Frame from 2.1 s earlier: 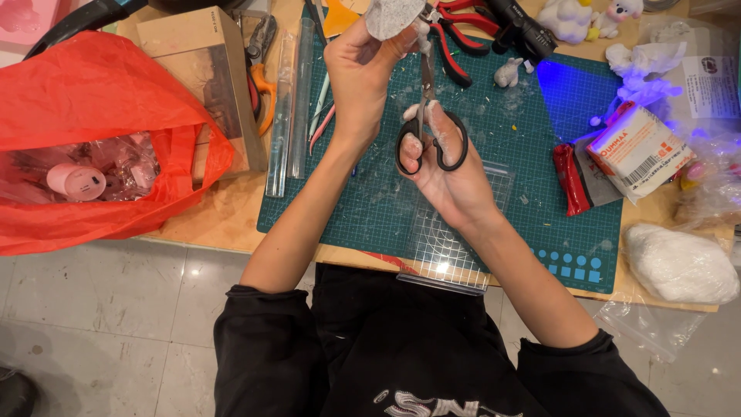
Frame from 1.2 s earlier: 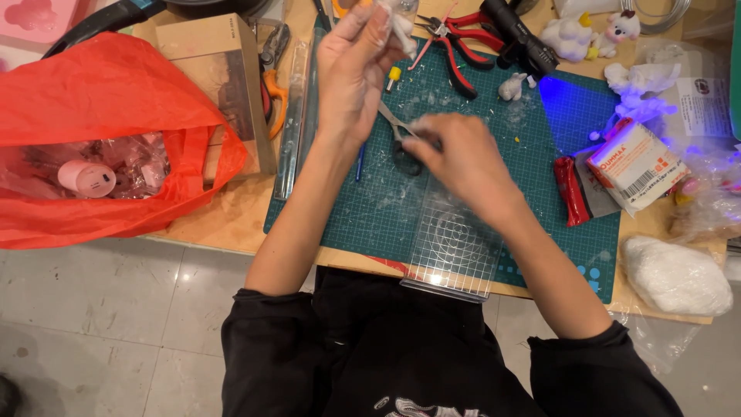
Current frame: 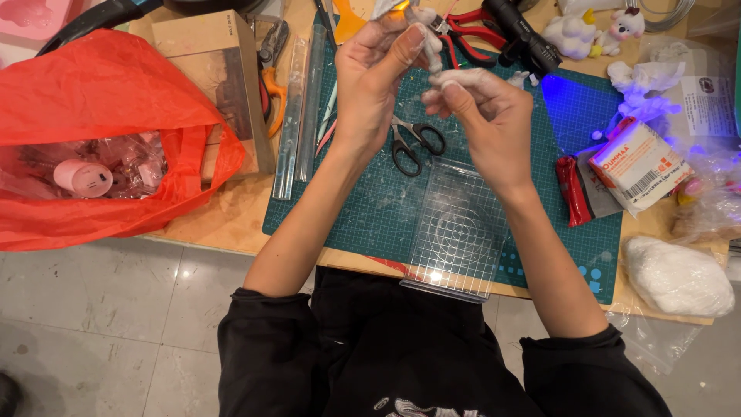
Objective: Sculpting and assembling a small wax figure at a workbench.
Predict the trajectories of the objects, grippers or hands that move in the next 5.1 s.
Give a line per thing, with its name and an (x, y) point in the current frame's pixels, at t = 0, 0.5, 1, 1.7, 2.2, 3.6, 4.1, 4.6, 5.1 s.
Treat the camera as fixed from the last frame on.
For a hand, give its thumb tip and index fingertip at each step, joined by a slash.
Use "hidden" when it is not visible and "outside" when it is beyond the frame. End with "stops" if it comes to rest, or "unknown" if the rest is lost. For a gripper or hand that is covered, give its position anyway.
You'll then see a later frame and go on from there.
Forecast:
round-based stand with glowing LED and stem: (397, 8) (408, 11) (417, 14) (435, 20) (447, 25) (521, 82) (601, 108) (622, 113) (575, 103)
left hand: (415, 38)/(423, 23) (427, 44)/(438, 24) (433, 49)/(441, 28) (445, 55)/(447, 30) (449, 62)/(452, 35) (499, 102)/(494, 96) (572, 102)/(588, 83) (593, 114)/(619, 80) (571, 80)/(579, 72)
right hand: (446, 86)/(436, 81) (459, 83)/(441, 89) (459, 83)/(437, 90) (447, 95)/(435, 90) (447, 97)/(436, 92) (580, 88)/(569, 41) (636, 93)/(600, 63) (656, 99)/(620, 65) (653, 98)/(602, 80)

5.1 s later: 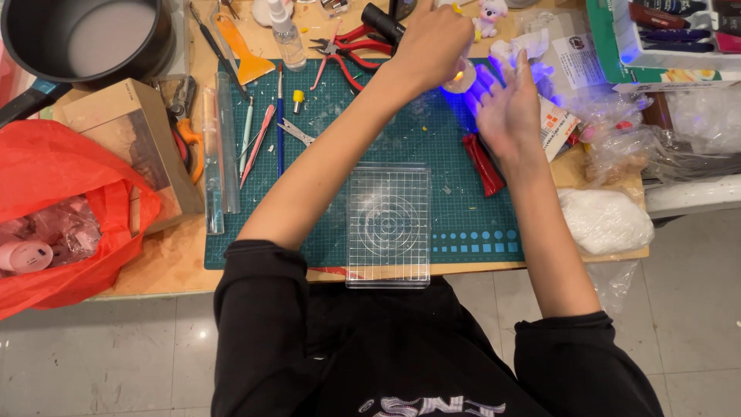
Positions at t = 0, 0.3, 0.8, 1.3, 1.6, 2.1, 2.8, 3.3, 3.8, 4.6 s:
left hand: (455, 58)/(458, 49) (457, 49)/(465, 43) (469, 59)/(457, 45) (449, 41)/(429, 25) (391, 68)/(381, 65) (397, 81)/(379, 69) (364, 81)/(361, 80) (369, 89)/(365, 84) (397, 88)/(378, 73) (362, 74)/(366, 72)
right hand: (527, 53)/(485, 50) (539, 54)/(507, 44) (549, 50)/(514, 40) (522, 52)/(498, 43) (435, 80)/(428, 68) (478, 58)/(480, 61) (470, 64)/(470, 54) (449, 81)/(446, 57) (444, 55)/(451, 46) (406, 80)/(382, 79)

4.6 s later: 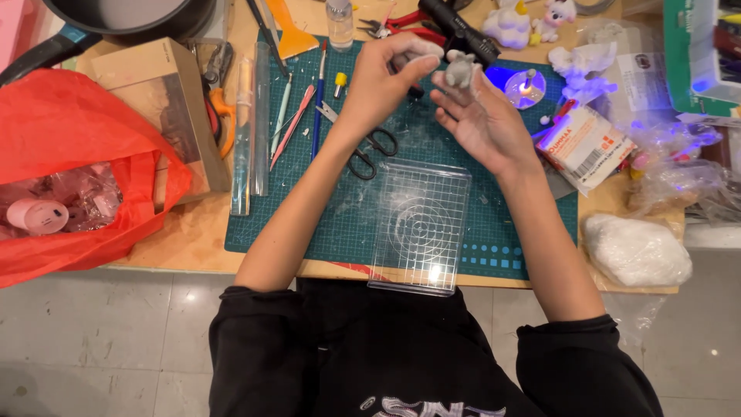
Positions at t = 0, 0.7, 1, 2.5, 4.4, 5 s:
small gray sculpted figure: (460, 71) (464, 78) (468, 81) (470, 81) (442, 96) (425, 92)
left hand: (437, 60)/(439, 57) (408, 45)/(406, 55) (451, 83)/(450, 64) (463, 97)/(455, 63) outside outside
right hand: (479, 74)/(451, 67) (481, 81)/(450, 75) (483, 83)/(453, 74) (480, 92)/(464, 61) (450, 103)/(433, 93) (439, 105)/(420, 86)

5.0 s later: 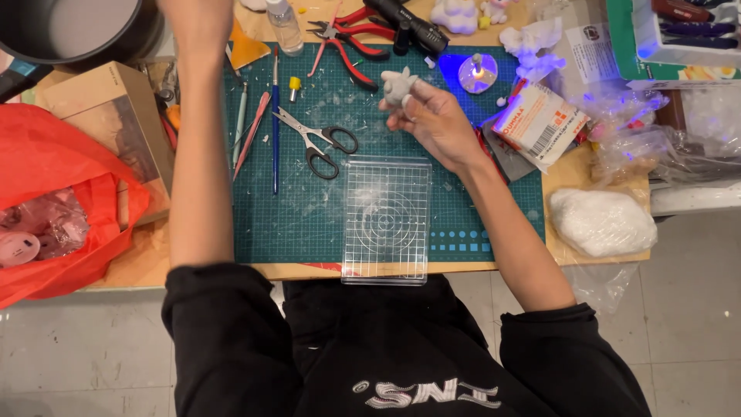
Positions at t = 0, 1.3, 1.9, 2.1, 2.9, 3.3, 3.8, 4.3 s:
small gray sculpted figure: (398, 87) (397, 83) (406, 77) (442, 96) (469, 107) (459, 89) (421, 56) (395, 54)
tiny yellow scrap: hidden hidden hidden (432, 122) hidden hidden hidden (401, 66)
left hand: (268, 1)/outside (391, 103)/(380, 73) (409, 82)/(413, 77) (442, 72)/(448, 75) (474, 107)/(482, 87) (461, 90)/(471, 73) (404, 53)/(419, 42) (376, 55)/(396, 37)
right hand: (406, 99)/(388, 82) (410, 95)/(395, 76) (415, 92)/(412, 56) (479, 91)/(470, 68) (557, 100)/(547, 92) (538, 89)/(521, 83) (438, 75)/(431, 49) (416, 76)/(417, 60)

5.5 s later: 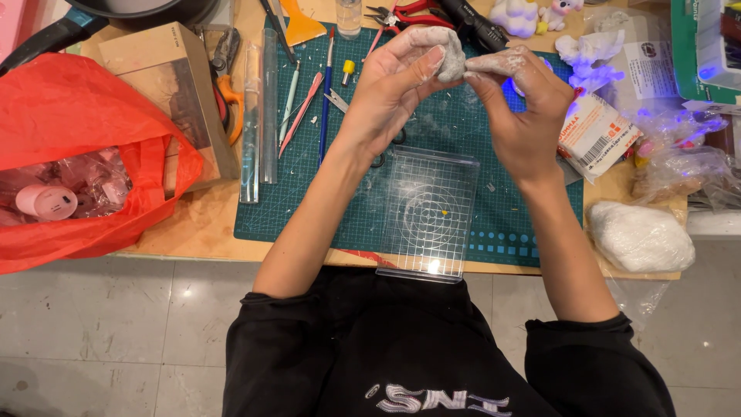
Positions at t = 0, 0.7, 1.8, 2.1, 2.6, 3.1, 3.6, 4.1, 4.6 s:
small gray sculpted figure: (449, 58) (446, 55) (451, 72) (449, 73) (448, 71) (467, 65) (476, 67) (477, 78) (471, 81)
left hand: (436, 54)/(450, 39) (429, 52)/(445, 39) (439, 68)/(451, 48) (438, 68)/(452, 49) (435, 66)/(448, 47) (445, 62)/(453, 53) (451, 78)/(461, 58) (459, 99)/(475, 79) (453, 72)/(458, 59)
right hand: (469, 71)/(476, 67) (462, 110)/(471, 110) (475, 85)/(469, 75) (473, 87)/(468, 73) (471, 88)/(465, 69) (480, 77)/(458, 66) (488, 80)/(464, 71) (492, 86)/(471, 73) (483, 88)/(462, 76)

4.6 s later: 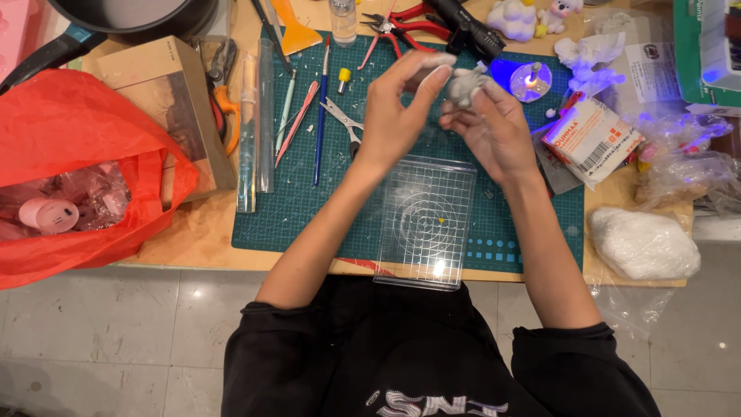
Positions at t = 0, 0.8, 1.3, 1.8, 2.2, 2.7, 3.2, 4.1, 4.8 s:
small gray sculpted figure: (467, 87) (437, 77) (432, 78) (434, 79) (431, 76) (458, 35) (562, 32) (567, 20) (559, 66)
crumpled white tissue: (589, 52) (589, 52) (589, 52) (589, 52) (589, 52) (589, 52) (589, 52) hidden (633, 42)
left hand: (447, 78)/(453, 66) (436, 81)/(440, 73) (432, 82)/(436, 72) (434, 85)/(439, 75) (431, 81)/(435, 67) (465, 38)/(467, 33) (553, 60)/(566, 28) (568, 25)/(561, 28) (558, 77)/(560, 51)
right hand: (479, 93)/(458, 81) (482, 82)/(450, 72) (494, 72)/(449, 69) (507, 70)/(449, 68) (507, 70)/(450, 68) (549, 85)/(525, 65) outside/(713, 129) unknown

